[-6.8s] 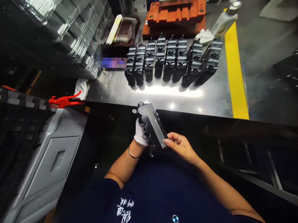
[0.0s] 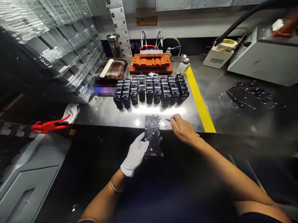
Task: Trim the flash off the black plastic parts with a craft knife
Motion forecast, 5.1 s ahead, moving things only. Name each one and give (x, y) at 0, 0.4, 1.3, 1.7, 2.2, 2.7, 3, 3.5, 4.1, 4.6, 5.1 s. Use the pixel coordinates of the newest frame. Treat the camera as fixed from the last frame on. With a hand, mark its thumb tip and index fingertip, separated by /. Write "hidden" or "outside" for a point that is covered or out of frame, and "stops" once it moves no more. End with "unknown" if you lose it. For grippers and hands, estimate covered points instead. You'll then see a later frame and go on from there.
black plastic part: (153, 136) (150, 143) (149, 141) (149, 141) (149, 140) (150, 140) (150, 139) (150, 139) (150, 139) (152, 145) (140, 150)
craft knife: (182, 127) (172, 127) (176, 126) (175, 126) (177, 133) (177, 135) (177, 135) (177, 135) (176, 141) (177, 128) (168, 145)
left hand: (151, 141)/(147, 132) (146, 147)/(145, 140) (145, 145)/(145, 139) (145, 145)/(145, 139) (144, 144)/(145, 138) (145, 145)/(145, 138) (145, 145)/(145, 138) (145, 145)/(145, 139) (145, 145)/(146, 139) (146, 150)/(149, 145) (139, 156)/(139, 151)
right hand: (171, 120)/(170, 122) (158, 121)/(162, 125) (159, 122)/(166, 126) (159, 121)/(165, 125) (160, 131)/(166, 135) (160, 131)/(166, 135) (161, 131)/(166, 135) (161, 132)/(166, 135) (161, 135)/(165, 139) (162, 129)/(166, 128) (156, 147)/(157, 143)

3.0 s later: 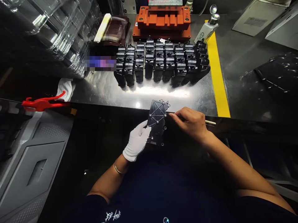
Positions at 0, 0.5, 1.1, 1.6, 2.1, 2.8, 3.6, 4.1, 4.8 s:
black plastic part: (157, 122) (158, 122) (158, 122) (160, 128) (146, 132) hidden (136, 132) (124, 117) (123, 130)
craft knife: (190, 118) (190, 119) (188, 126) (192, 111) (179, 129) (156, 145) (172, 133) (157, 130) (155, 135)
left hand: (152, 127)/(151, 121) (152, 128)/(151, 121) (152, 127)/(152, 121) (154, 133)/(156, 127) (146, 139)/(145, 134) unknown
right hand: (171, 114)/(175, 118) (172, 114)/(175, 118) (172, 118)/(175, 122) (174, 112)/(177, 111) (166, 130)/(165, 127) (152, 144)/(146, 140) (158, 134)/(158, 122) (153, 130)/(150, 125) (151, 132)/(148, 131)

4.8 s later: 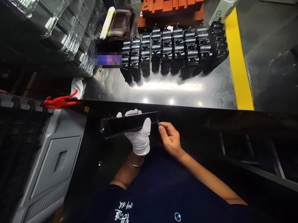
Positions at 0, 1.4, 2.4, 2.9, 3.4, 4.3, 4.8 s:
black plastic part: (130, 124) (141, 118) (150, 139) (154, 147) (156, 138) (161, 124) (163, 128)
craft knife: (163, 129) (171, 139) (190, 116) (195, 113) (184, 115) (193, 122) (199, 126)
left hand: (148, 118)/(121, 112) (140, 113)/(142, 113) (152, 135)/(159, 130) (156, 148)/(166, 141) (160, 139)/(163, 132) (163, 137)/(152, 118) (165, 142)/(158, 120)
right hand: (159, 127)/(156, 126) (163, 139)/(159, 137) (178, 121)/(176, 120) (179, 127)/(176, 126) (175, 113)/(171, 118) (175, 129)/(181, 124) (177, 138)/(192, 136)

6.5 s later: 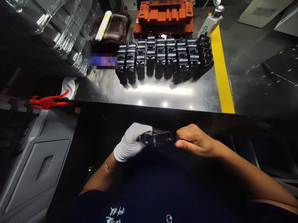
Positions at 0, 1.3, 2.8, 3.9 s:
black plastic part: (156, 138) (154, 141) (144, 126) (146, 130)
craft knife: (187, 138) (180, 131) (168, 125) (172, 131)
left hand: (153, 142)/(153, 139) (154, 140)/(157, 134) (145, 126)/(149, 121) (147, 133)/(150, 131)
right hand: (175, 143)/(189, 146) (166, 150)/(177, 139) (169, 120)/(158, 120) (166, 129)/(166, 132)

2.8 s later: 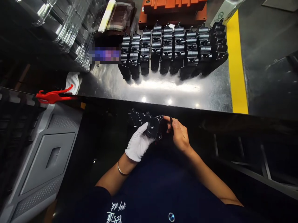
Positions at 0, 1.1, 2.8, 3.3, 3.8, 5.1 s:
black plastic part: (147, 124) (148, 128) (153, 130) (163, 135) (149, 125) (153, 133)
craft knife: (171, 125) (176, 130) (185, 138) (200, 126) (183, 127) (185, 140)
left hand: (148, 123)/(152, 119) (150, 131)/(153, 129) (155, 133)/(159, 128) (155, 135)/(162, 136) (151, 125)/(155, 123) (156, 142)/(159, 133)
right hand: (174, 119)/(162, 119) (170, 129)/(169, 131) (174, 145)/(181, 145) (186, 132)/(181, 119) (170, 124)/(166, 124) (169, 158)/(180, 150)

